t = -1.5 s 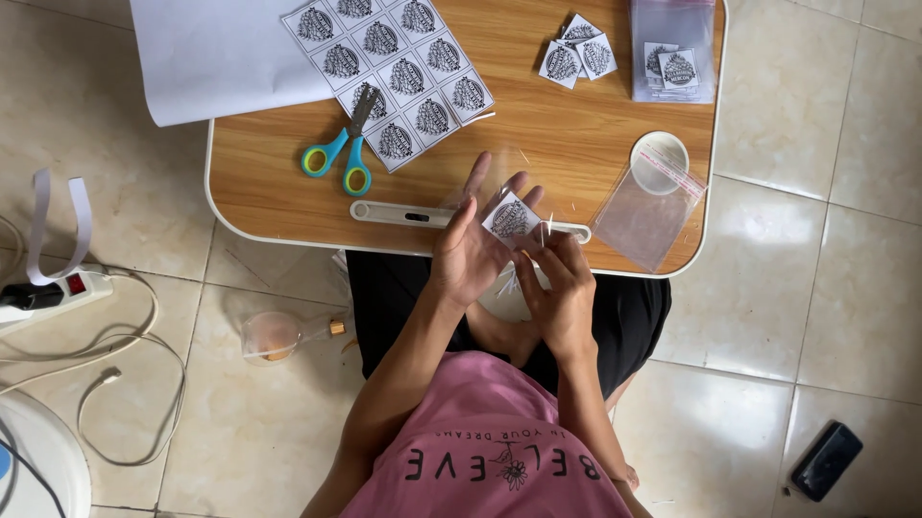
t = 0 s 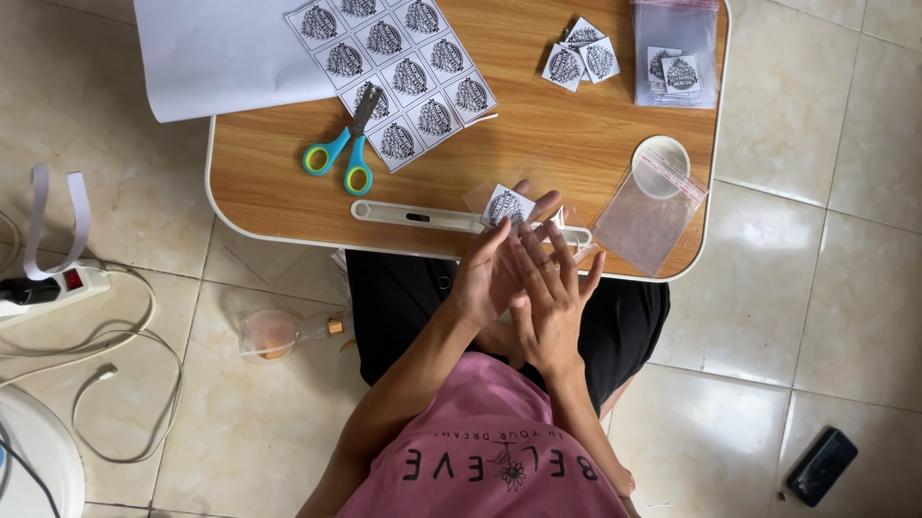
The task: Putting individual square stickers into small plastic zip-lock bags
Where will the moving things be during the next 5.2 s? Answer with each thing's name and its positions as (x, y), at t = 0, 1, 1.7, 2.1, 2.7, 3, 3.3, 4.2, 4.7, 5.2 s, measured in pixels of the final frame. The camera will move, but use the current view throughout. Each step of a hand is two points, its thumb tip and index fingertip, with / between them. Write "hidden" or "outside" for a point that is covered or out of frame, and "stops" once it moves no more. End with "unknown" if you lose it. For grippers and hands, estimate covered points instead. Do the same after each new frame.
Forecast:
clear plastic bag: (519, 230) (521, 213) (517, 219) (516, 214) (509, 213) (510, 205) (512, 211) (525, 219) (531, 235) (519, 227)
left hand: (502, 218)/(522, 185) (503, 222)/(524, 191) (493, 215)/(512, 186) (491, 215)/(510, 186) (490, 216)/(506, 184) (492, 216)/(508, 183) (499, 218)/(516, 189) (517, 222)/(530, 222) (522, 232)/(553, 218) (511, 228)/(538, 205)
right hand: (511, 299)/(512, 242) (509, 279)/(522, 225) (500, 284)/(503, 236) (514, 283)/(511, 241) (562, 284)/(545, 248) (590, 273)/(557, 244) (590, 274)/(551, 239) (585, 278)/(548, 236) (587, 276)/(547, 233) (569, 280)/(536, 239)

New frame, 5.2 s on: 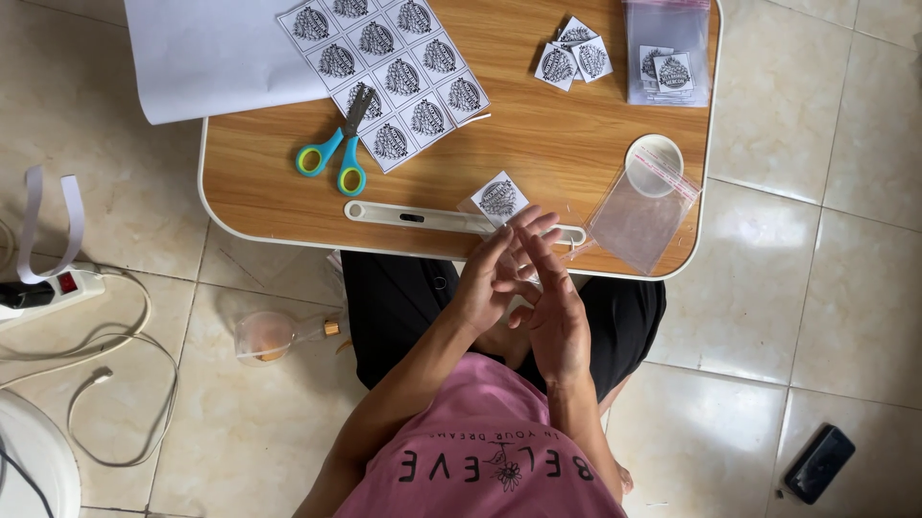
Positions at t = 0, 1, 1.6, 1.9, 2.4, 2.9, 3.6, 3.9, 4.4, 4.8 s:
clear plastic bag: (516, 227) (537, 286) (693, 36) (665, 52) stops
square printed sticker: (498, 199) (546, 286) (714, 54) (685, 65) (682, 73) stops
clear plastic bag: (643, 214) (643, 214) (643, 214) (643, 214) (643, 214) (643, 214) (639, 206) (642, 204) (528, 211) (517, 226)
left hand: (507, 228)/(535, 205) (514, 296)/(517, 273) (490, 224)/(502, 210) (490, 221)/(502, 208) (488, 222)/(501, 207) (490, 221)/(504, 208) (491, 222)/(506, 210) (523, 242)/(517, 206) (490, 228)/(494, 230) (495, 233)/(470, 244)
right hand: (566, 280)/(533, 239) (564, 284)/(557, 276) (724, 51)/(751, 36) (693, 61)/(717, 46) (688, 89)/(710, 64) (692, 119)/(699, 87) (640, 209)/(645, 203) (654, 206)/(656, 196) (555, 242)/(562, 219) (560, 229)/(552, 197)

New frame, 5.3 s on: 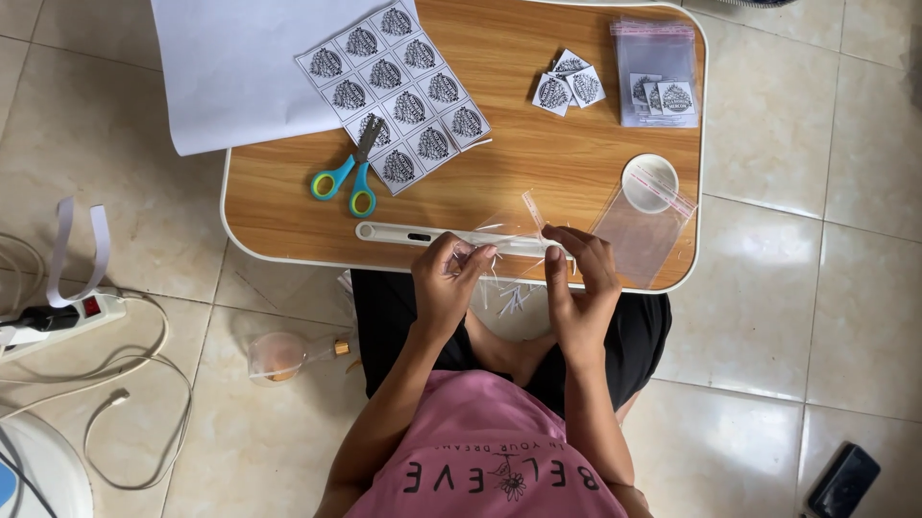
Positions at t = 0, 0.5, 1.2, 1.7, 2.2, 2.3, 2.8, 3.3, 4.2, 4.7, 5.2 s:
clear plastic bag: (511, 243) (509, 252) (521, 249) (523, 262) (506, 248) (486, 242) (453, 219) (469, 222) (469, 224) stops
square printed sticker: (552, 94) (552, 94) (552, 94) (552, 94) (552, 94) (552, 94) (552, 94) (540, 152) (537, 216) (525, 214) (525, 210)
left hand: (499, 246)/(477, 259) (503, 254)/(486, 261) (496, 245)/(514, 226) (510, 268)/(526, 232) (479, 245)/(493, 214) (460, 236)/(472, 206) (432, 230)/(445, 200) (432, 230)/(453, 202) (447, 231)/(463, 200) stops
right hand: (550, 246)/(543, 227) (542, 254)/(527, 247) (601, 246)/(526, 235) (595, 254)/(516, 245) (537, 239)/(514, 236) (568, 216)/(539, 221) (539, 148)/(545, 119) (538, 164)/(569, 157) (552, 211)/(557, 210) (539, 211)/(543, 209) (539, 210)/(540, 205)

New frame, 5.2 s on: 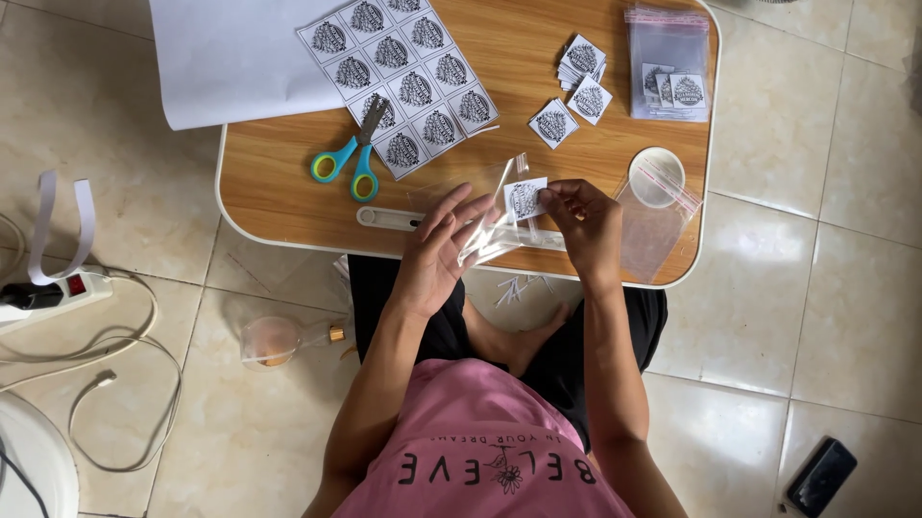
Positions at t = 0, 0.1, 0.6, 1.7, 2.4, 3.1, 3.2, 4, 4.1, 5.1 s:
clear plastic bag: (478, 213) (475, 210) (471, 211) (480, 212) (487, 220) (490, 232) (494, 230) (501, 228) (502, 228) (514, 206)
square printed sticker: (526, 199) (512, 206) (497, 205) (485, 226) (480, 235) (472, 246) (473, 242) (465, 238) (466, 237) (495, 249)
left hand: (452, 215)/(468, 184) (455, 217)/(469, 187) (460, 215)/(473, 188) (456, 212)/(476, 191) (429, 206)/(488, 189) (439, 206)/(494, 193) (438, 206)/(491, 189) (436, 202)/(499, 187) (433, 204)/(495, 186) (486, 225)/(485, 238)
right hand: (541, 198)/(543, 194) (530, 203)/(532, 197) (531, 202)/(525, 195) (517, 224)/(516, 223) (516, 226)/(505, 238) (515, 238)/(508, 260) (525, 234)/(506, 245) (521, 237)/(498, 234) (522, 238)/(498, 228) (516, 230)/(511, 228)

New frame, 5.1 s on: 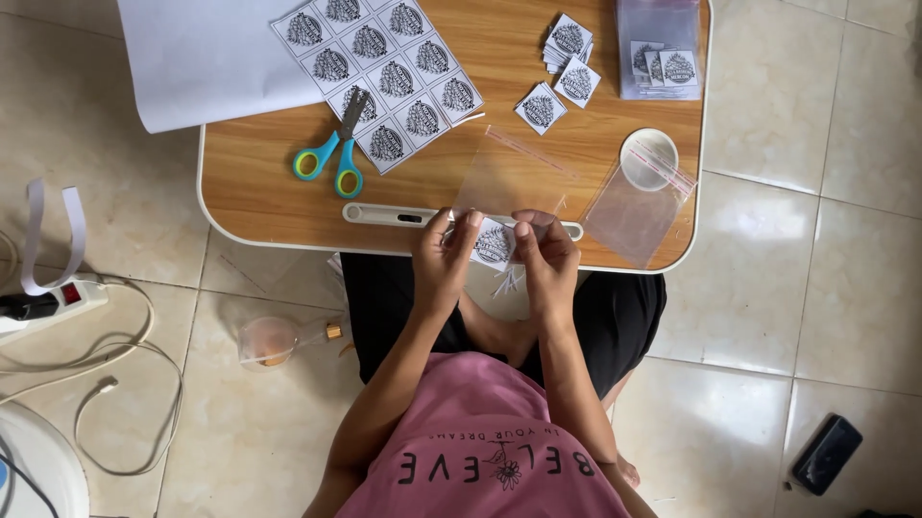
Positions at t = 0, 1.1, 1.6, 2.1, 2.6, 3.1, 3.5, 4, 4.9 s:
clear plastic bag: (511, 199) (546, 185) (694, 22) (662, 49) stops
square printed sticker: (493, 243) (557, 225) (713, 54) (678, 76) stops
clear plastic bag: (638, 207) (638, 207) (638, 207) (638, 207) (638, 207) (638, 212) (649, 206) (548, 219) (543, 218)
left hand: (483, 219)/(483, 232) (495, 201)/(500, 185) (485, 197)/(500, 186) (482, 195)/(500, 188) (479, 199)/(496, 194) (479, 200)/(498, 196) (483, 200)/(500, 191) (555, 241)/(530, 202) (489, 228)/(490, 210)
right hand: (515, 223)/(510, 221) (583, 199)/(571, 207) (722, 33)/(711, 44) (687, 64)/(711, 43) (658, 197)/(694, 173) (634, 209)/(654, 196) (657, 208)/(663, 198) (562, 235)/(557, 221) (587, 220)/(585, 227)

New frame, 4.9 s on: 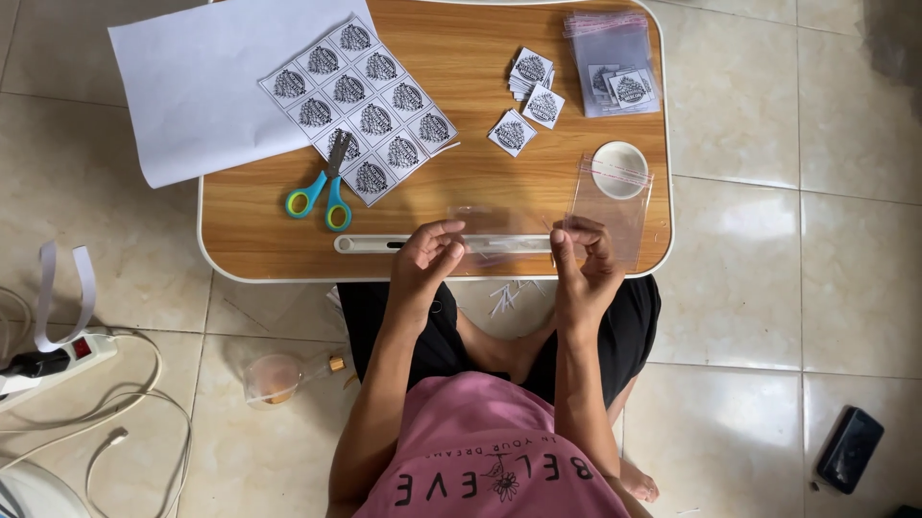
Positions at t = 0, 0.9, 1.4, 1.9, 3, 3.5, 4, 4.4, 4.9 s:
clear plastic bag: (507, 235) (473, 236) (478, 240) (483, 252) (463, 255) (477, 253) (454, 257) (407, 244) (404, 255)
left hand: (465, 249)/(465, 233) (474, 246)/(461, 253) (463, 244)/(469, 228) (468, 250)/(472, 235) (431, 243)/(430, 203) (491, 266)/(482, 213) (459, 255)/(453, 199) (377, 225)/(368, 183) (374, 226)/(381, 189)
right hand: (554, 232)/(555, 239) (542, 234)/(529, 229) (532, 248)/(515, 234) (511, 258)/(493, 247) (521, 276)/(470, 248) (539, 266)/(475, 235) (532, 268)/(475, 242) (530, 180)/(527, 168) (515, 143)/(535, 129)

